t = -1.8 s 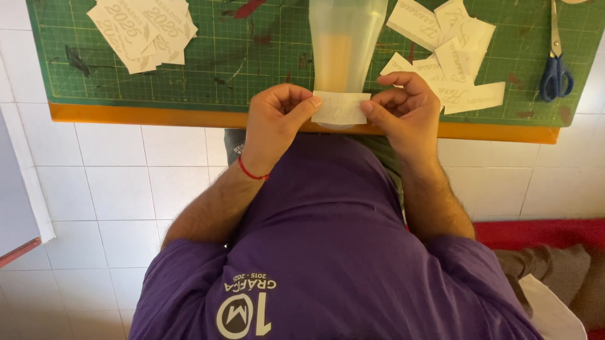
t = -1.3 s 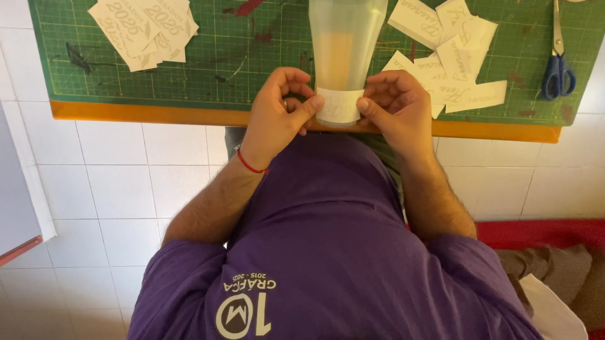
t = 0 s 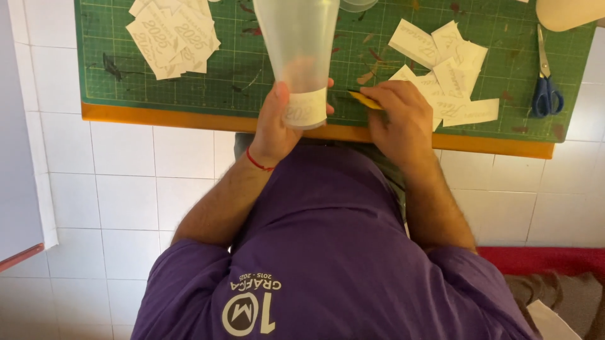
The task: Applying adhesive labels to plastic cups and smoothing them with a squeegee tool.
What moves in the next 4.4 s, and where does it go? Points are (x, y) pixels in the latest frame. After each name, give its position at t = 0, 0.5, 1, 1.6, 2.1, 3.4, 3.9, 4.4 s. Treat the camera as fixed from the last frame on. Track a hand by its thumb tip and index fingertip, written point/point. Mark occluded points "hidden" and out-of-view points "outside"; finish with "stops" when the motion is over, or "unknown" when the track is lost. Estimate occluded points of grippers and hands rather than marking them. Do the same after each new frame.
translucent plastic cup: (300, 49) (316, 51) (321, 52) (342, 55) (345, 63) (340, 73) (360, 70) (347, 70)
white 2025 label transfer strip: (305, 108) (328, 115) (338, 119) (354, 124) hidden (354, 139) (350, 139) (344, 134)
yellow squeegee with black edge: (365, 98) (333, 166) (360, 153) (378, 139) (380, 145) (383, 137) (377, 151) (380, 148)
left hand: (281, 85)/(313, 65) (303, 95)/(312, 55) (329, 108)/(314, 52) (338, 108)/(333, 61) (344, 121)/(324, 66) (348, 123)/(330, 89) (335, 112)/(344, 67) (315, 95)/(354, 84)
right hand: (373, 102)/(365, 85) (335, 162)/(324, 151) (363, 158)/(351, 146) (378, 159)/(359, 140) (378, 161)/(360, 150) (363, 138)/(391, 121) (359, 140)/(381, 141) (367, 152)/(390, 138)

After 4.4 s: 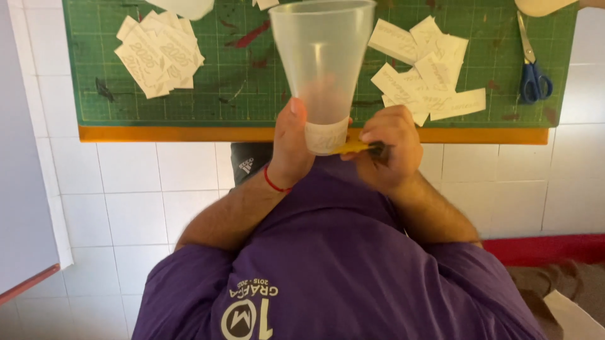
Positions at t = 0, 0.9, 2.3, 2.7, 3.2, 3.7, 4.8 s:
translucent plastic cup: (323, 74) (283, 72) (329, 83) (332, 81) (330, 80) (328, 77) (333, 76)
white 2025 label transfer strip: (326, 136) (303, 131) (328, 127) (329, 125) (326, 124) (328, 122) (332, 120)
yellow squeegee with black edge: (357, 147) (370, 128) (326, 94) stops
left hand: (294, 100)/(332, 86) (247, 98)/(305, 77) (320, 106)/(304, 82) (320, 106)/(303, 81) (327, 165)/(304, 48) (340, 157)/(317, 52) (346, 137)/(353, 80)
right hand: (347, 152)/(370, 136) (352, 146)/(355, 136) (330, 145)/(355, 101) (333, 158)/(370, 49) (335, 148)/(359, 101) (337, 135)/(348, 110) (354, 109)/(356, 107)

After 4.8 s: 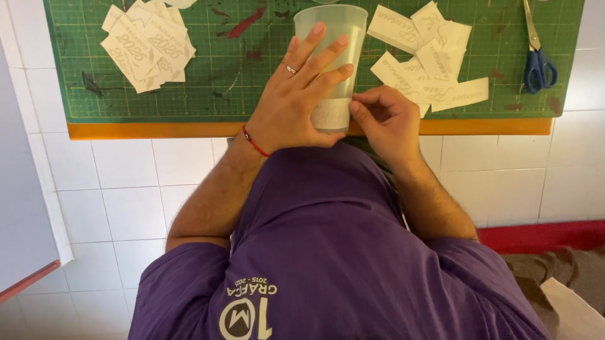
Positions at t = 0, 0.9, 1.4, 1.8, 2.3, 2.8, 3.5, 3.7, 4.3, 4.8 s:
translucent plastic cup: (330, 68) (327, 67) (322, 70) (390, 64) (408, 60) (401, 62) (396, 66) (405, 67) (434, 70) (420, 76)
white 2025 label transfer strip: (330, 114) (325, 113) (323, 120) (341, 120) (350, 114) (353, 118) (356, 131) (355, 129) (360, 113) (361, 130)
left hand: (344, 131)/(351, 71) (341, 121)/(349, 70) (342, 134)/(334, 78) (358, 153)/(336, 111) (355, 118)/(341, 122) (356, 123)/(340, 127) (352, 131)/(350, 116) (370, 166)/(359, 116) (370, 134)/(370, 129) (361, 131)/(361, 128)
right hand: (352, 102)/(354, 99) (346, 119)/(349, 118) (365, 97)/(359, 69) (382, 95)/(376, 59) (388, 98)/(403, 53) (389, 93)/(388, 56) (419, 86)/(372, 59) (417, 94)/(387, 58) (410, 118)/(424, 70) (425, 110)/(385, 64)

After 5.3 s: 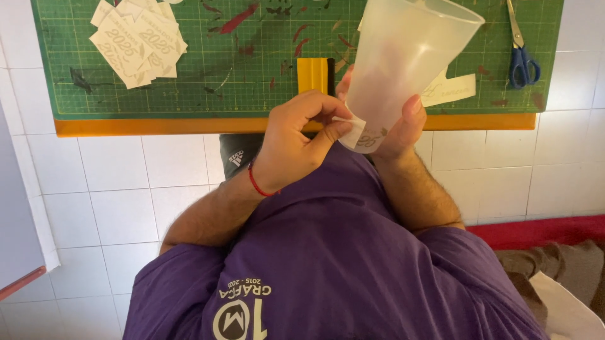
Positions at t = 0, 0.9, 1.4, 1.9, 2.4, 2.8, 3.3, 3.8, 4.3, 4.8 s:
translucent plastic cup: (397, 72) (393, 77) (424, 92) (431, 113) (431, 118) (433, 114) (425, 85) (400, 53) (389, 54) (371, 73)
white 2025 label transfer strip: (351, 130) (348, 136) (350, 126) (349, 112) (351, 109) (347, 105) (329, 100) (244, 68) hidden hidden
left hand: (349, 124)/(349, 120) (345, 121)/(347, 123) (341, 127)/(338, 125) (366, 157)/(350, 118) (346, 110)/(331, 126) (337, 105)/(327, 119) (314, 98)/(307, 105) (224, 49)/(251, 66) outside (237, 0)/(250, 5)
right hand: (414, 98)/(363, 65) (417, 104)/(370, 70) (442, 128)/(415, 61) (381, 145)/(432, 68) (377, 143)/(430, 81) (381, 140)/(429, 74) (392, 124)/(414, 51) (396, 86)/(381, 46) (419, 82)/(378, 47) (370, 104)/(371, 56)

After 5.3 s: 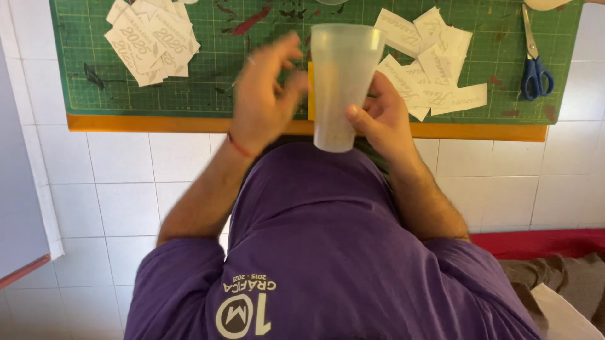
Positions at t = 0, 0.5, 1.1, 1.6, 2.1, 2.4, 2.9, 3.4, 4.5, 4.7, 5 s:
white label with cursive name: hidden hidden (398, 80) (407, 78) (349, 104) (348, 96) (349, 109) (348, 112) (343, 77) (344, 73) (339, 74)
white backing paper strip: hidden hidden hidden hidden hidden hidden hidden (364, 115) (353, 123) (353, 132) (359, 144)
left hand: (311, 79)/(298, 40) (334, 158)/(298, 71) (329, 158)/(287, 68) (330, 136)/(301, 85) (354, 102)/(343, 81) (365, 121)/(361, 110) (352, 121)/(355, 117) (313, 103)/(324, 98) (345, 112)/(336, 80) (345, 116)/(337, 81) (343, 124)/(328, 74)
right hand: (352, 107)/(352, 71) (335, 100)/(336, 82) (385, 90)/(411, 69) (407, 83)/(432, 61) (361, 109)/(365, 96) (379, 122)/(366, 103) (365, 120)/(369, 120) (345, 124)/(354, 123) (348, 119)/(377, 115) (353, 111)/(381, 106) (352, 120)/(377, 105)

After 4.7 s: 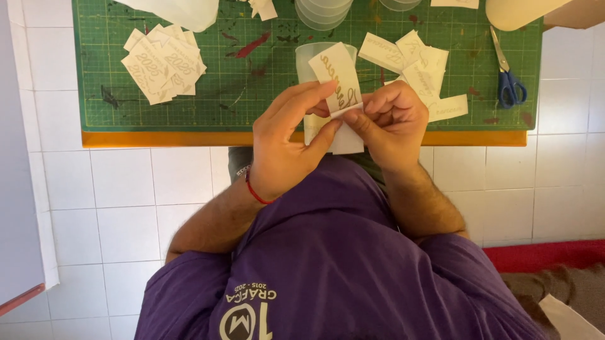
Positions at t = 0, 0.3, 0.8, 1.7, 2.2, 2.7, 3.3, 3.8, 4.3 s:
white label with cursive name: (337, 79) (332, 81) (242, 70) (325, 113) (348, 79) (356, 72) (335, 90) stops
white backing paper strip: (347, 134) (353, 145) (319, 91) hidden hidden hidden hidden hidden hidden
left hand: (338, 116)/(330, 83) (337, 123)/(322, 77) (268, 119)/(222, 79) (270, 123)/(302, 103) (327, 150)/(304, 123) (331, 140)/(335, 137) (327, 142)/(325, 135) (330, 141)/(326, 138) (328, 136)/(327, 134)
right hand: (346, 114)/(371, 109) (345, 124)/(367, 110) (315, 90)/(316, 78) (335, 98)/(338, 85) (359, 60)/(376, 55) (370, 47)/(383, 44) (340, 66)/(348, 61) (332, 67)/(341, 61) (332, 66)/(342, 60)

